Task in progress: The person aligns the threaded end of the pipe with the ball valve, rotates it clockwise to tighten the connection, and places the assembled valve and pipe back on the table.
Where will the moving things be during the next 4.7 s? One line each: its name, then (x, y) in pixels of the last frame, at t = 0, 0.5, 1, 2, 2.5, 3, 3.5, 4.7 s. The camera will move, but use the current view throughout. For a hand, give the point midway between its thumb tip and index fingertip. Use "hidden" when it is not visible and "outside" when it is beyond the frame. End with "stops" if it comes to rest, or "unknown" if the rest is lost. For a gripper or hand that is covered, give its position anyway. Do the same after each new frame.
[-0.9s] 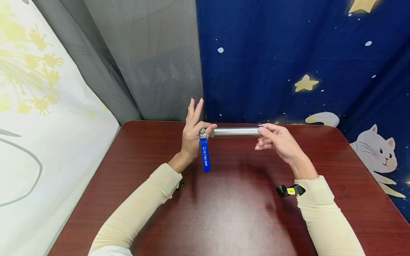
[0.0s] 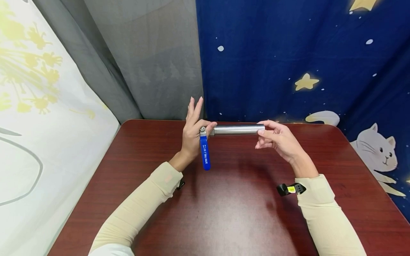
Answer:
silver metal pipe: (239, 130) (239, 131) (239, 131) (238, 131) (238, 131) (237, 132) (237, 133) (234, 145)
right hand: (254, 130) (255, 131) (253, 132) (252, 132) (252, 133) (251, 134) (249, 136) (245, 148)

